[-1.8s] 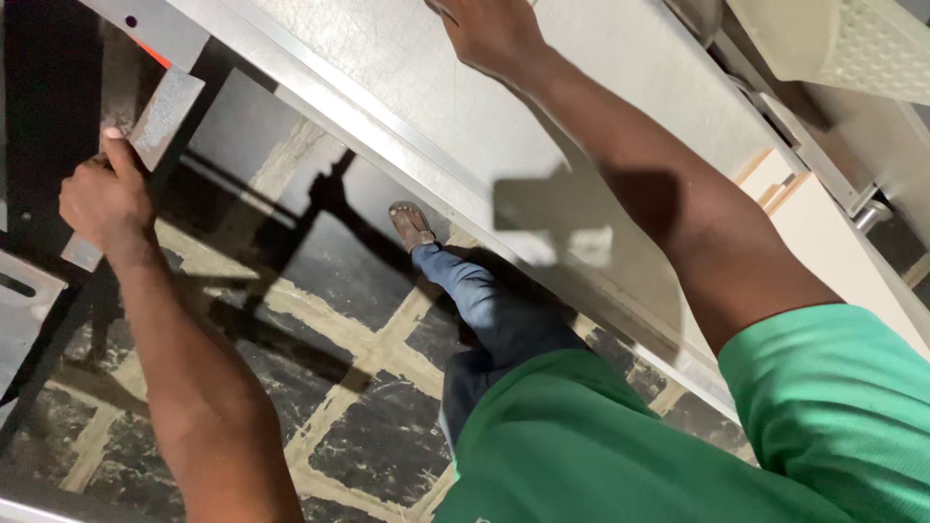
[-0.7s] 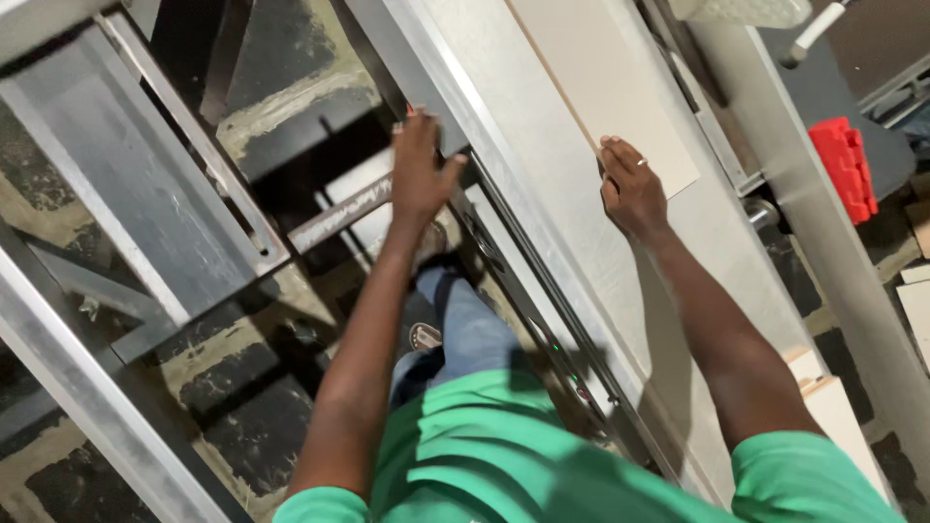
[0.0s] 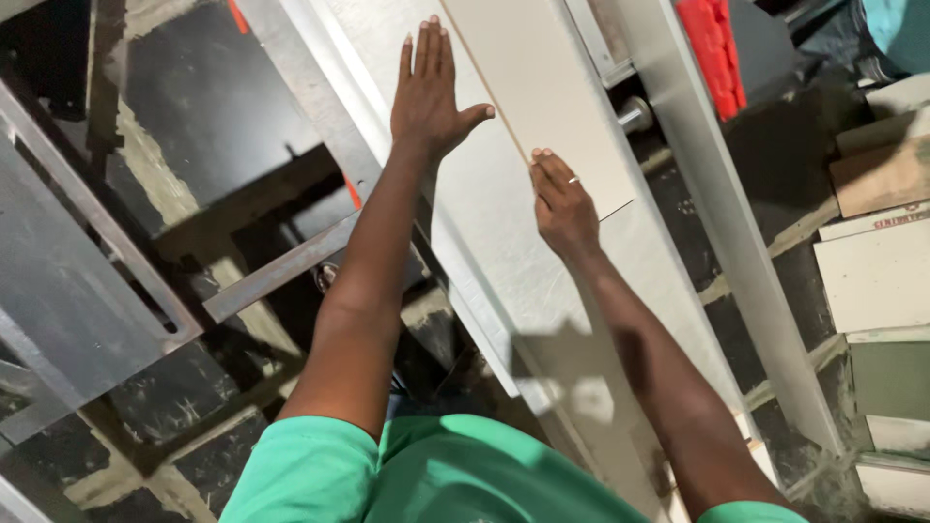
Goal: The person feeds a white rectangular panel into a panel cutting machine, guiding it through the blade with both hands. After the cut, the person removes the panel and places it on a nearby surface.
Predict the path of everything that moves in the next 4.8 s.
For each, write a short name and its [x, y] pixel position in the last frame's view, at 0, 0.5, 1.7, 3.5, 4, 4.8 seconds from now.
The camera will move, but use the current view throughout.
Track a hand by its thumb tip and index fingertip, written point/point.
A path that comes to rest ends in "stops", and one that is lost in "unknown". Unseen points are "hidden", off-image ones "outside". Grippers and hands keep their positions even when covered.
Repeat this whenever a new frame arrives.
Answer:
white rectangular panel: [535, 87] [550, 90] [580, 116] hidden outside outside
metal sliding saw table with frame: [501, 232] [502, 222] [492, 257] [532, 181] [514, 157] [493, 111]
left hand: [500, 112]/[442, 29] [528, 123]/[464, 23] unknown
right hand: [543, 191]/[532, 167] [563, 203]/[553, 180] [573, 186]/[553, 172] unknown

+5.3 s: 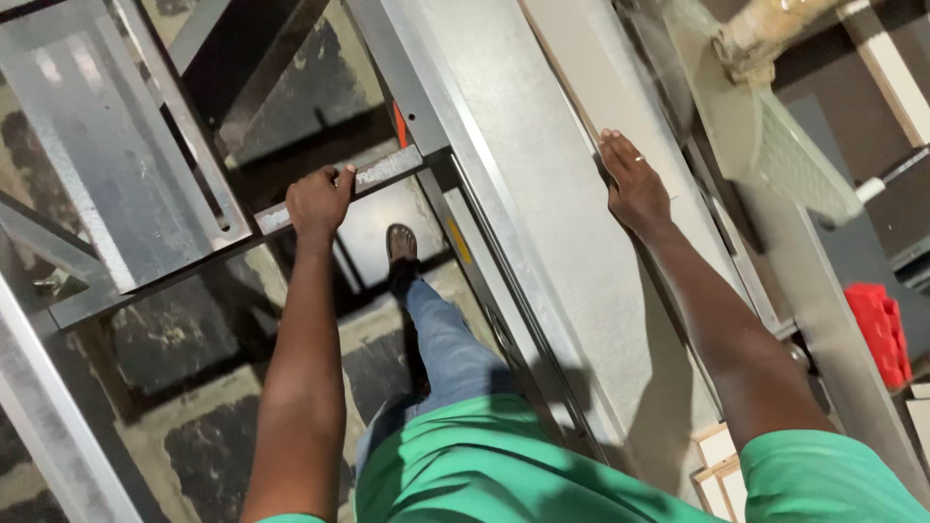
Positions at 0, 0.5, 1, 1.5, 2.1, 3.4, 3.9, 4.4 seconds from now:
white rectangular panel: [596, 80] [574, 192] [619, 236] [636, 246] [651, 234] [672, 248] [712, 241] [741, 223]
metal sliding saw table with frame: [559, 218] [537, 318] [565, 346] [579, 354] [558, 354] [565, 359] [601, 344] [612, 320]
left hand: [351, 165]/[336, 176] [528, 224]/[501, 164] [609, 253]/[567, 178] [626, 253]/[578, 172] [640, 248]/[594, 169] unknown
right hand: [626, 177]/[602, 143] [610, 307]/[593, 279] [644, 356]/[629, 332] [652, 339]/[637, 310] [657, 330]/[646, 303] [597, 294]/[607, 246] [630, 274]/[640, 228] [663, 259]/[672, 216]

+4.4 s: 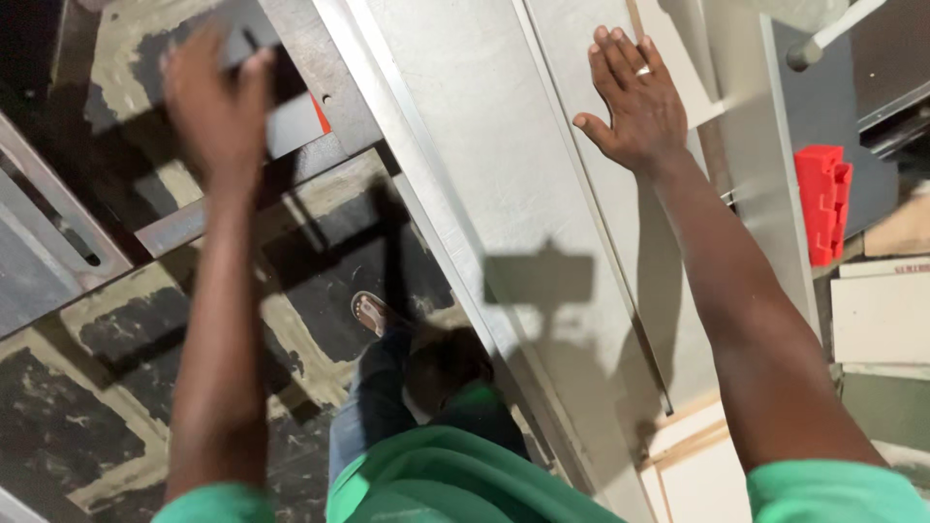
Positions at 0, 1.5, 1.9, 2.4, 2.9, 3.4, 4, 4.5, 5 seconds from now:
white rectangular panel: [705, 487] [705, 487] [705, 487] [758, 409] [699, 367] [675, 327] [864, 327] [863, 288] outside
metal sliding saw table with frame: [523, 189] [582, 221] [539, 216] outside stops
left hand: [273, 63]/[243, 30] [192, 107]/[177, 132] [226, 110]/[205, 114] unknown
right hand: [569, 118]/[592, 49] [481, 130]/[489, 99] [679, 401]/[730, 386] [797, 418]/[827, 439] [802, 394]/[813, 394] [741, 364]/[778, 385] [795, 367]/[814, 389] [810, 354]/[800, 388] [768, 257]/[804, 275]

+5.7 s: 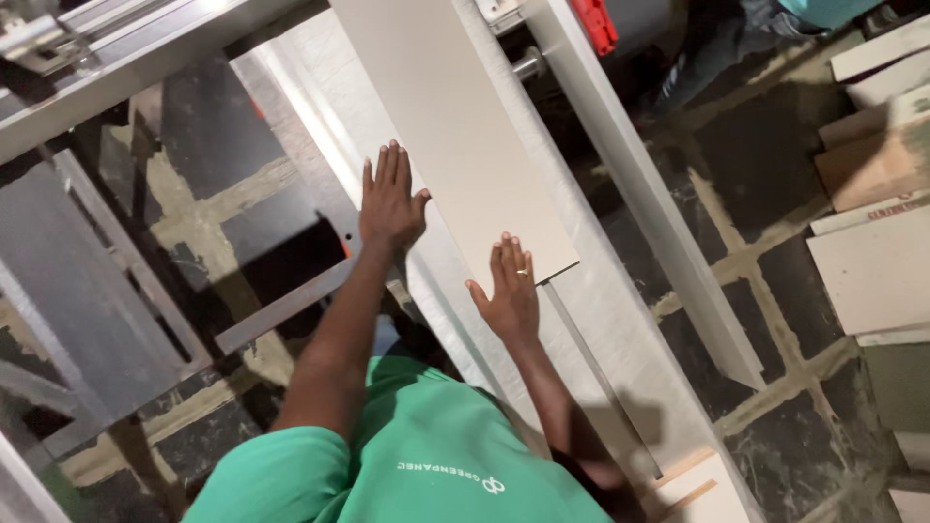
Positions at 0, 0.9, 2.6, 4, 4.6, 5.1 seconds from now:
white rectangular panel: [462, 134] [498, 93] [438, 133] [460, 121] [343, 92] [324, 95]
metal sliding saw table with frame: [458, 269] [458, 269] [438, 258] [473, 211] [457, 202] [360, 174]
left hand: [431, 189]/[399, 148] [468, 165]/[423, 90] [327, 173]/[299, 155] [200, 244]/[203, 269] [228, 227]/[247, 253] [239, 239]/[211, 228]
right hand: [471, 284]/[499, 245] [502, 243]/[494, 219] [468, 158]/[440, 143] [427, 123]/[419, 113] [438, 144]/[412, 128] [446, 175]/[420, 150]

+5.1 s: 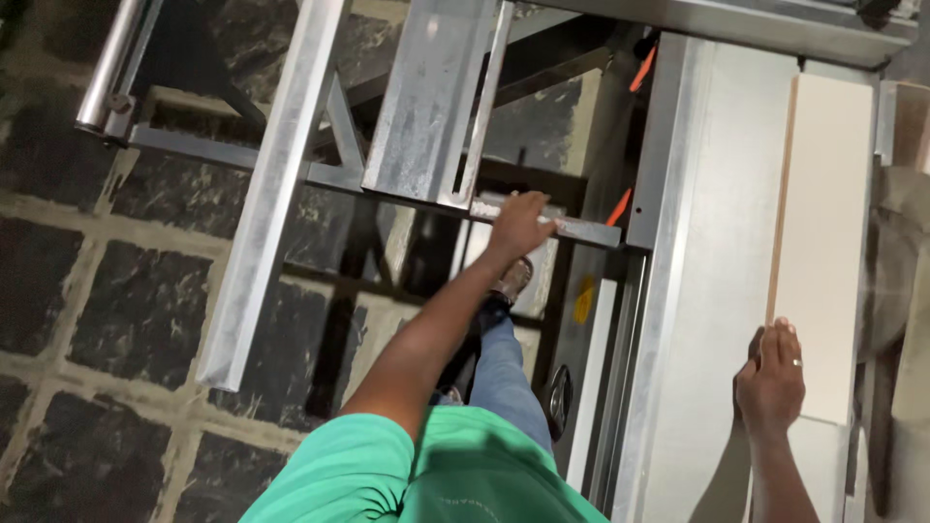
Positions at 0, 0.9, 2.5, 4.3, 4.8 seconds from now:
white rectangular panel: [822, 247] [784, 344] [858, 379] hidden hidden
metal sliding saw table with frame: [712, 291] [673, 398] [711, 437] [701, 431] [703, 394]
left hand: [558, 223]/[547, 196] [694, 331]/[705, 270] [824, 356]/[819, 276] [570, 253]/[549, 250] [561, 242]/[533, 244]
right hand: [762, 359]/[768, 325] [717, 459]/[716, 429] [785, 471]/[784, 442] unknown

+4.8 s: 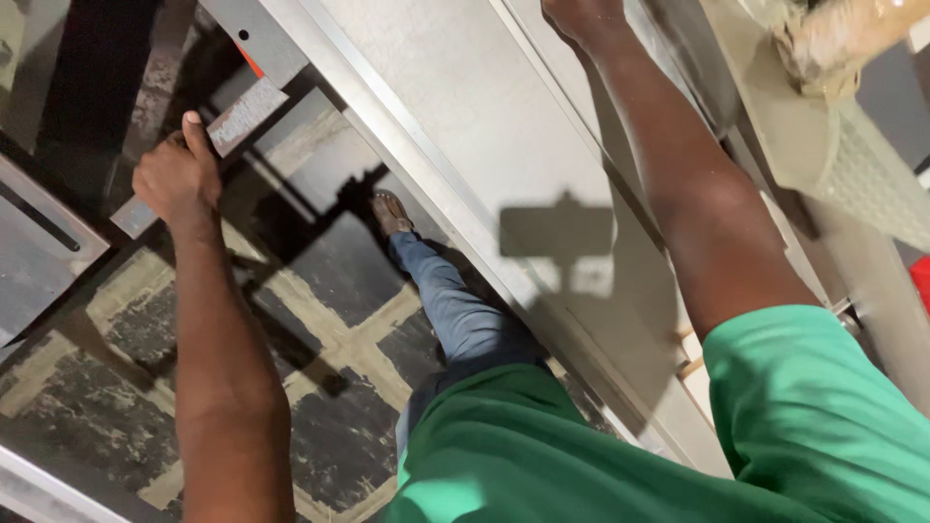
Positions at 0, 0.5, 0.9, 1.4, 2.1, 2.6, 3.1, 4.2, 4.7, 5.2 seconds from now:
white rectangular panel: hidden outside outside outside [506, 69] [543, 103] [548, 92] [596, 88] [614, 95] [630, 100]
metal sliding saw table with frame: [494, 131] [489, 110] [513, 126] [508, 127] [491, 245] [508, 268] [507, 258] [498, 268] [486, 251] [513, 250]
left hand: [195, 120]/[192, 144] [190, 81]/[186, 110] [229, 103]/[224, 132] [295, 164]/[286, 175] [429, 157]/[397, 92] [469, 129]/[436, 57] [484, 123]/[446, 49] [572, 63]/outside unknown

